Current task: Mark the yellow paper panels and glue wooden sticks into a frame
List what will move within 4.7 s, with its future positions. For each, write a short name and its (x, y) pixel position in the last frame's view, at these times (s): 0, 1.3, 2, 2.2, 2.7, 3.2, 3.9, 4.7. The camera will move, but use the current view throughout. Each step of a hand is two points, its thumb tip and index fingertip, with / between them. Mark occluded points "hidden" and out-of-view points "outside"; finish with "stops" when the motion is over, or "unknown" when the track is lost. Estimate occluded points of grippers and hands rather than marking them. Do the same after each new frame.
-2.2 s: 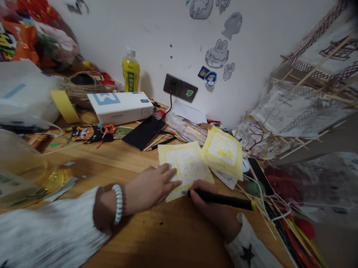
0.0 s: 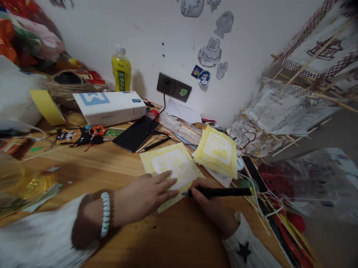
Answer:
black marker with yellow end: (220, 192) (220, 191) (221, 187) (221, 189) (223, 185) (228, 184) (204, 235) (203, 190)
yellow-bordered paper panel: (172, 172) (172, 172) (172, 172) (172, 172) (172, 173) (171, 172) (160, 193) (176, 183)
left hand: (162, 199)/(179, 191) (161, 200)/(178, 194) (160, 199)/(178, 193) (161, 200)/(178, 193) (161, 199)/(178, 194) (159, 199)/(178, 194) (150, 168)/(155, 165) (152, 153)/(149, 164)
right hand: (192, 189)/(192, 196) (193, 185)/(195, 193) (196, 183)/(197, 190) (195, 188)/(196, 195) (198, 182)/(199, 189) (202, 178)/(199, 182) (176, 223)/(168, 212) (199, 171)/(200, 159)

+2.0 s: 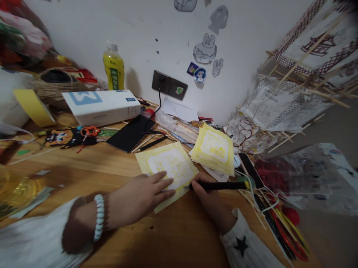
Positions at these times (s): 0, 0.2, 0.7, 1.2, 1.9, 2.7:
black marker with yellow end: (218, 185) (217, 187) (219, 183) (225, 182) (201, 233) (200, 188)
yellow-bordered paper panel: (168, 172) (169, 172) (168, 172) (168, 172) (157, 193) (173, 183)
left hand: (157, 199)/(175, 192) (158, 200)/(175, 192) (158, 199)/(175, 193) (156, 200)/(175, 193) (146, 168)/(152, 165) (147, 153)/(145, 164)
right hand: (193, 182)/(194, 189) (192, 186)/(193, 194) (195, 180)/(196, 188) (199, 177)/(196, 180) (173, 223)/(165, 212) (196, 169)/(196, 158)

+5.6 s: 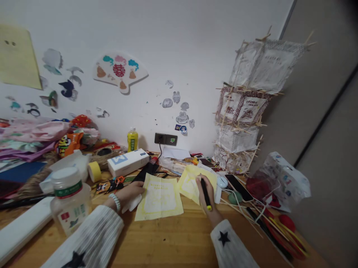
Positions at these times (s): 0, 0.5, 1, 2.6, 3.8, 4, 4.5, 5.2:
black marker with yellow end: (205, 194) (171, 227) hidden (200, 181) (204, 182) (205, 183) (212, 183) (179, 192)
yellow-bordered paper panel: (160, 198) (155, 191) (149, 184) (155, 198) (153, 199) (153, 200) (154, 205) hidden
yellow-bordered paper panel: (193, 185) (172, 199) hidden (186, 197) (185, 199) (184, 199) (181, 202) (163, 218)
crumpled white tissue: (134, 203) (134, 197) (133, 190) (137, 192) (135, 192) (135, 193) (138, 198) (139, 208)
right hand: (196, 179)/(194, 181) (159, 213)/(157, 207) unknown

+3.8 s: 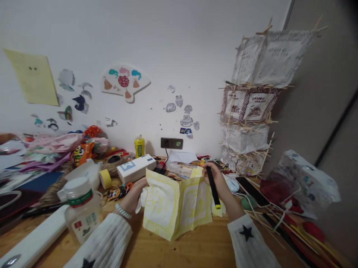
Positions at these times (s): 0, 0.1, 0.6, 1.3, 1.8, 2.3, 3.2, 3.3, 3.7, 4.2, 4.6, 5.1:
black marker with yellow end: (213, 187) (214, 188) (221, 187) (187, 197) (198, 196) (199, 200) (174, 231) (183, 220) (210, 200) (186, 195) (193, 194) (186, 199)
yellow-bordered paper panel: (194, 205) (193, 205) (190, 209) (173, 225) (173, 216) (172, 218) (169, 217) (171, 216) (173, 219) stops
crumpled white tissue: (143, 199) (142, 200) (147, 205) (148, 215) (147, 212) (141, 201) (131, 194) stops
left hand: (154, 184)/(156, 181) (155, 185)/(157, 181) (160, 186)/(162, 188) (167, 198)/(163, 202) (165, 199)/(160, 200) (154, 182)/(151, 187) (159, 193)/(157, 200) (161, 194)/(156, 201) (175, 193)/(174, 197) (182, 196)/(186, 204) (172, 189)/(183, 198) (178, 193)/(183, 203)
right hand: (204, 177)/(204, 168) (204, 177)/(204, 168) (205, 177)/(205, 168) (188, 193)/(185, 187) (204, 192)/(201, 183) (205, 195)/(200, 186) (174, 220)/(170, 204) (186, 207)/(181, 194) (214, 192)/(209, 181) (191, 186)/(190, 179) (186, 190)/(182, 198) (179, 196)/(183, 197)

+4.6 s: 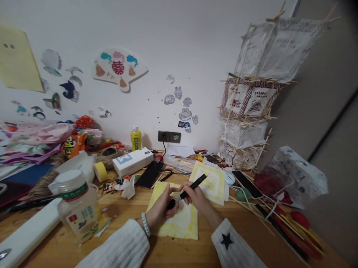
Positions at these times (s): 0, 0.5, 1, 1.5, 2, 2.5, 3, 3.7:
black marker with yellow end: (191, 188) (184, 192) (183, 194) (180, 170) (175, 169) (175, 169) (175, 169) hidden
yellow-bordered paper panel: (177, 219) (177, 219) (177, 219) (177, 219) (173, 207) (174, 212) (169, 241) hidden
yellow-bordered paper panel: (208, 182) (208, 182) (208, 182) (208, 182) (207, 179) (210, 173) (173, 211) (177, 182)
left hand: (170, 183)/(181, 191) (177, 187)/(181, 195) (182, 196)/(180, 195) (161, 191)/(154, 191) (161, 194)/(159, 188) (168, 188)/(164, 190) (170, 187)/(167, 181) (162, 177)/(162, 176)
right hand: (184, 183)/(180, 191) (178, 189)/(181, 190) (185, 183)/(187, 193) (189, 170)/(186, 171) (197, 184)/(197, 173) (210, 176)/(206, 173) (178, 206)/(174, 199) (193, 178)/(190, 177)

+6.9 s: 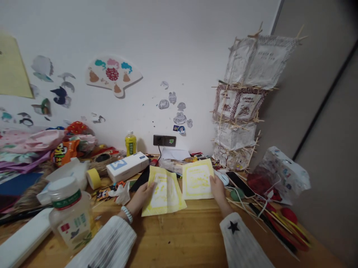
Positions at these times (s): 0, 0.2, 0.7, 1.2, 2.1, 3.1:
yellow-bordered paper panel: hidden hidden hidden hidden (165, 201) (207, 222)
yellow-bordered paper panel: (198, 179) (203, 183) stops
yellow-bordered paper panel: (162, 191) (159, 190) (162, 193) (180, 180) (199, 164) (199, 164)
right hand: (209, 177)/(206, 177) (215, 179)/(215, 172) (175, 188)/(174, 190) (193, 173)/(194, 180) (177, 194)/(174, 195) (214, 202)/(213, 197)

